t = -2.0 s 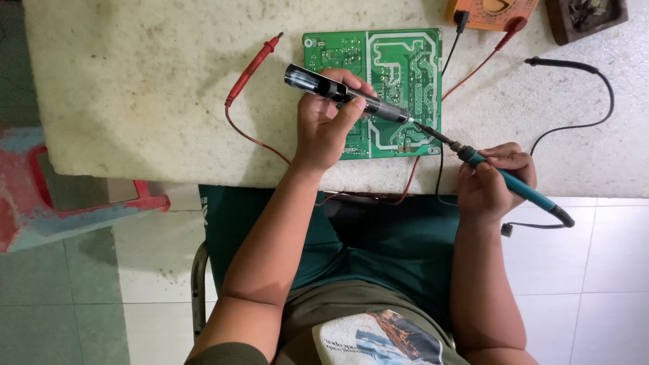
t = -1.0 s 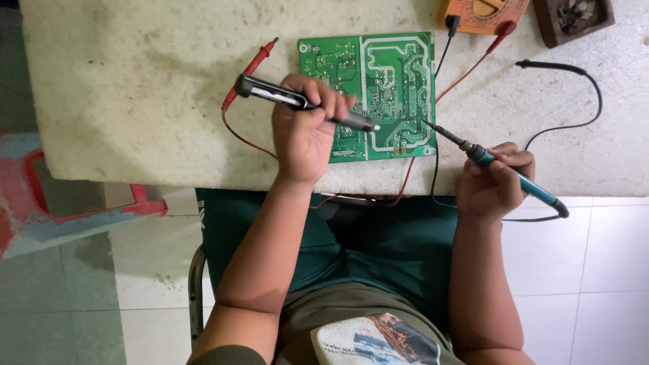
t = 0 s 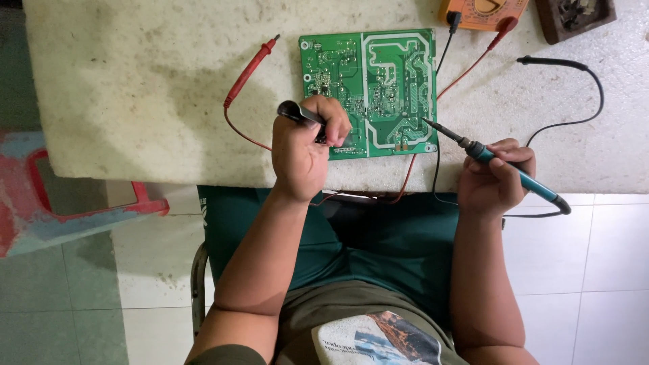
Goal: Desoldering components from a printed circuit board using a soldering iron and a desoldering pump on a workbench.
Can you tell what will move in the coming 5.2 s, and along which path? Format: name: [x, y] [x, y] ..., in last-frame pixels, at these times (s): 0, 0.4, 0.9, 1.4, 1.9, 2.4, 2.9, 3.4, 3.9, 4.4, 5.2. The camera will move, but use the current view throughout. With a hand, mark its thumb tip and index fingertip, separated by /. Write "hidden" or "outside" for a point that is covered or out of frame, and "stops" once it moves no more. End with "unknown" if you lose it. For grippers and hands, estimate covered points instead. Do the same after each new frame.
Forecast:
black desoldering pump: [306, 118] [289, 241] outside [337, 140] [348, 110] stops
left hand: [320, 121]/[331, 142] [327, 272]/[333, 264] outside/[346, 334] [366, 140]/[363, 136] [372, 118]/[361, 107] [359, 113]/[351, 101] [352, 109]/[345, 99] [352, 108]/[346, 102] [354, 109]/[347, 101] stops

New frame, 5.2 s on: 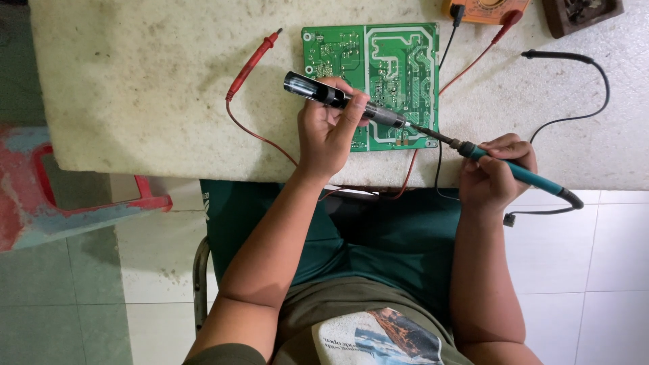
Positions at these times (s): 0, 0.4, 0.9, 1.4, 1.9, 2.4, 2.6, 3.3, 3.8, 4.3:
black desoldering pump: [346, 101] [346, 102] [346, 101] [343, 100] [322, 106] [251, 115] [260, 117] [251, 103] [220, 89] [321, 39]
teal soldering iron: [493, 162] [492, 162] [492, 162] [492, 162] [498, 161] [497, 158] [496, 157] [496, 160] [509, 128] [501, 102]
left hand: [360, 101]/[353, 93] [361, 102]/[354, 94] [360, 101]/[353, 93] [359, 102]/[355, 94] [322, 102]/[326, 96] [205, 135]/[272, 127] [237, 123]/[285, 134] [246, 105]/[272, 112] [242, 84]/[245, 80] [334, 40]/[337, 32]
right hand: [485, 161]/[494, 161] [484, 162]/[495, 160] [484, 162]/[494, 161] [483, 162]/[494, 161] [493, 163]/[501, 159] [495, 160]/[504, 155] [494, 159]/[504, 155] [500, 166]/[507, 148] [515, 141]/[519, 132] [490, 105]/[501, 104]

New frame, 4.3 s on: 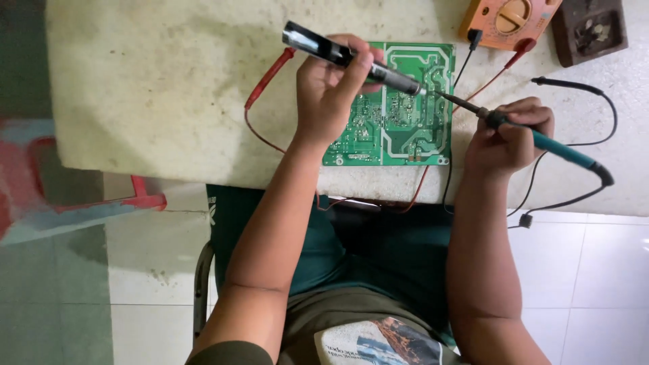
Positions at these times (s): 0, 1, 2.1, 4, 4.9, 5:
black desoldering pump: [353, 61] [360, 76] [365, 77] outside stops
teal soldering iron: [515, 129] [507, 128] [508, 126] [533, 117] stops
small spool of solder wire: hidden hidden hidden hidden [339, 117] [350, 102]
left hand: [366, 63]/[369, 55] [374, 79]/[367, 62] [373, 82]/[369, 64] unknown
right hand: [504, 131]/[516, 131] [496, 127]/[505, 125] [495, 125]/[503, 124] [536, 121]/[541, 103] stops

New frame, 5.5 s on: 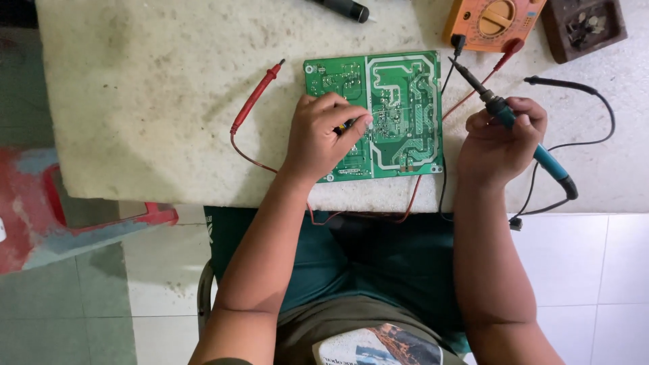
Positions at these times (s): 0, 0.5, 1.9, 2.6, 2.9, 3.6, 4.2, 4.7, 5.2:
teal soldering iron: [509, 121] [502, 147] [487, 161] stops
right hand: [519, 120]/[516, 111] [498, 151]/[512, 147] [476, 155]/[489, 159] stops

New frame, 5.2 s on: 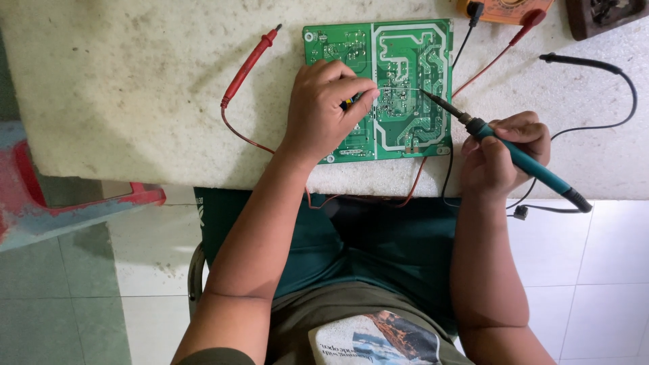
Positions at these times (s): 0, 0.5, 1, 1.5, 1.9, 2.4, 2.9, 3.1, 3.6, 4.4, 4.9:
teal soldering iron: [499, 144] [499, 143] [498, 143] [514, 136] [518, 134] [489, 138] [490, 142] [486, 146] stops
small spool of solder wire: [349, 101] [348, 101] [347, 102] [343, 101] [350, 124] [338, 110] stops
left hand: [375, 91]/[374, 89] [375, 91]/[373, 88] [374, 90]/[371, 91] [371, 90]/[366, 92] [373, 106]/[369, 112] [360, 96]/[356, 105] stops
right hand: [487, 140]/[502, 145] [488, 140]/[501, 144] [488, 140]/[501, 144] [510, 140]/[523, 140] [523, 137]/[531, 137] [491, 138]/[503, 135] [486, 141]/[498, 141] [477, 141]/[491, 145] [474, 139]/[488, 145] stops

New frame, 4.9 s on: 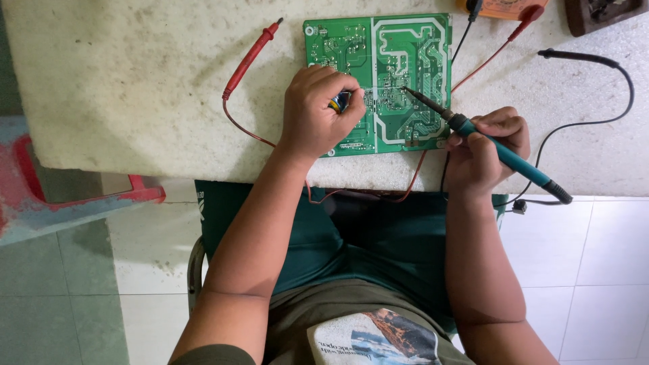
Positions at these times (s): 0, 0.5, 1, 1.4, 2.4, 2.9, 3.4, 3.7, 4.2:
teal soldering iron: [482, 139] [481, 139] [495, 132] [494, 131] [496, 132] [514, 146] [526, 160] [529, 158] [537, 152]
small spool of solder wire: [340, 100] [340, 101] [340, 101] [339, 101] [333, 103] [366, 147] [370, 135] [424, 188] hidden
left hand: [358, 88]/[355, 97] [359, 88]/[356, 97] [359, 88]/[355, 98] [358, 89]/[355, 97] [355, 90]/[352, 99] [383, 131]/[377, 141] [387, 115]/[379, 127] [443, 180]/[435, 189] [450, 163]/[444, 165]
right hand: [472, 138]/[483, 138] [473, 137]/[483, 139] [494, 135]/[502, 134] [490, 132]/[499, 132] [498, 134]/[505, 131] [537, 156]/[525, 131] [533, 165]/[534, 156] [535, 162]/[535, 154] [547, 160]/[550, 153]

